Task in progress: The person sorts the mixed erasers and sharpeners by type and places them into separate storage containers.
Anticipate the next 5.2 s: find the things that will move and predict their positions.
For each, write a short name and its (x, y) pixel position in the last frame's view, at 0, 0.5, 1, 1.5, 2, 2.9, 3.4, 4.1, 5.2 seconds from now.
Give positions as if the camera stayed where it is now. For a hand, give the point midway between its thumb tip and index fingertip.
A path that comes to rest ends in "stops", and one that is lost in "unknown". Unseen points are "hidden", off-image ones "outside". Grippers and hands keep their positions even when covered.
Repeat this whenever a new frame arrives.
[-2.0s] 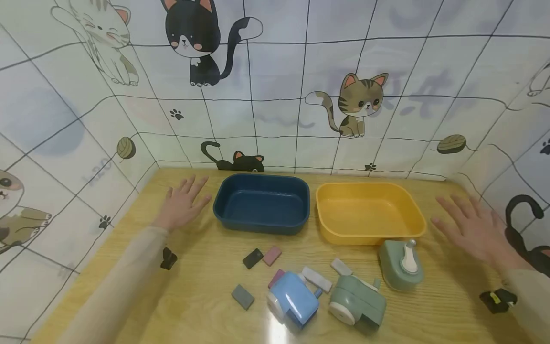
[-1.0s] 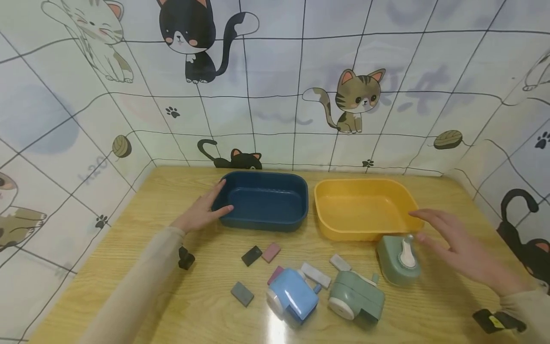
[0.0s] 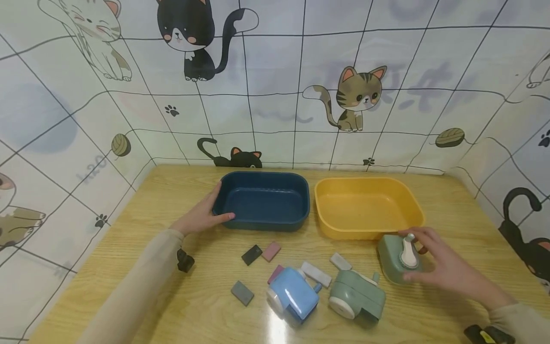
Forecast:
green pencil sharpener: (399, 259) (398, 257) (400, 252) (396, 247) (390, 237) (372, 218) (364, 210) (342, 201) (328, 200)
right hand: (404, 256) (398, 256) (401, 252) (397, 246) (391, 236) (374, 215) (363, 208) (341, 200) (328, 199)

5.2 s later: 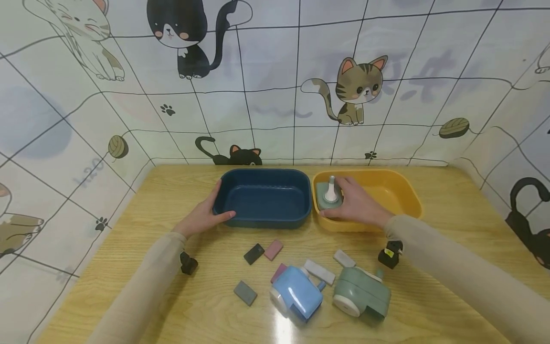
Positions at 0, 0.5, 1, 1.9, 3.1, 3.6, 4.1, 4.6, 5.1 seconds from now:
right hand: (330, 196) (329, 197) (327, 199) (332, 198) (352, 217) (351, 249) (358, 277) (361, 297) (364, 298)

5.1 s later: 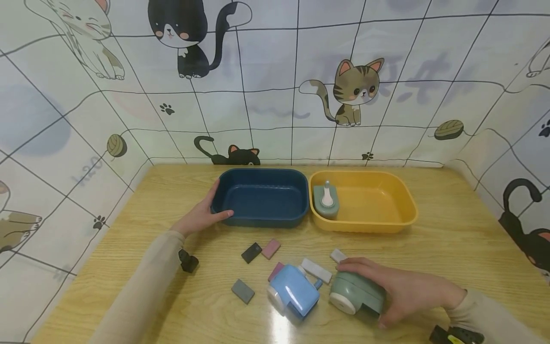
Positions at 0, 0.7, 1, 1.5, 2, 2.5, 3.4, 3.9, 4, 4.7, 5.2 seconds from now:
green pencil sharpener: (358, 293) (357, 294) (355, 295) (353, 283) (354, 269) (356, 257) (356, 245) (359, 235) (360, 233) (367, 215) (367, 201)
right hand: (360, 296) (359, 296) (357, 298) (355, 286) (352, 269) (355, 257) (355, 243) (359, 233) (360, 231) (369, 214) (369, 199)

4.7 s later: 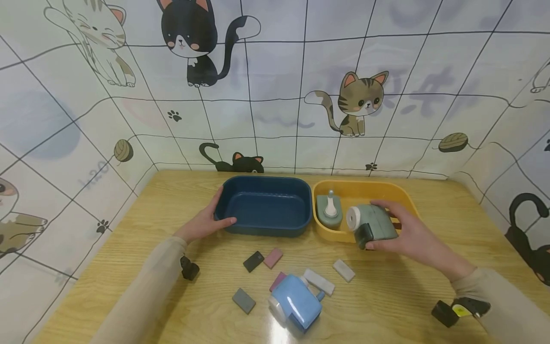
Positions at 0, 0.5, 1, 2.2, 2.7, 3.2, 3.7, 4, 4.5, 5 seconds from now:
green pencil sharpener: (371, 225) (371, 211) (366, 205) (353, 197) (351, 200) stops
right hand: (373, 223) (373, 208) (368, 201) (353, 194) (351, 198) (351, 200) (350, 201) (352, 199) (358, 203) (356, 208)

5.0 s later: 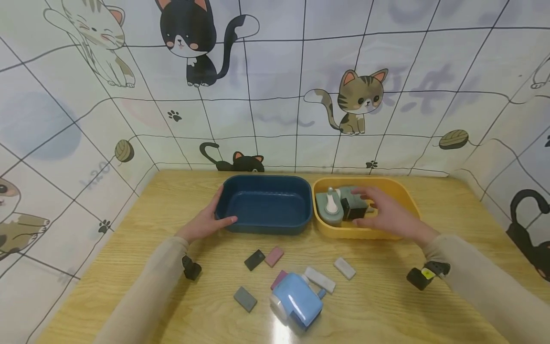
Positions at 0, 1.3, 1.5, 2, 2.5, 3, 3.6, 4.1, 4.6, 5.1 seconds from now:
right hand: (356, 207) (344, 233) (341, 237) (332, 252) (326, 271) (321, 285) (312, 291) (306, 295) (299, 301) (296, 303)

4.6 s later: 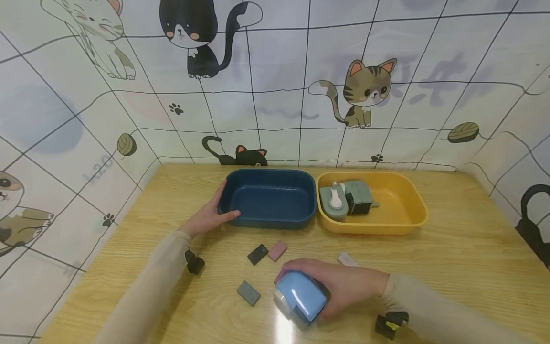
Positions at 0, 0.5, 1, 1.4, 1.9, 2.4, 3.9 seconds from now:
blue pencil sharpener: (301, 297) (301, 300) (304, 298) (308, 293) (316, 285) (327, 267) (357, 227)
right hand: (302, 297) (299, 299) (301, 298) (309, 293) (318, 283) (329, 267) (359, 227)

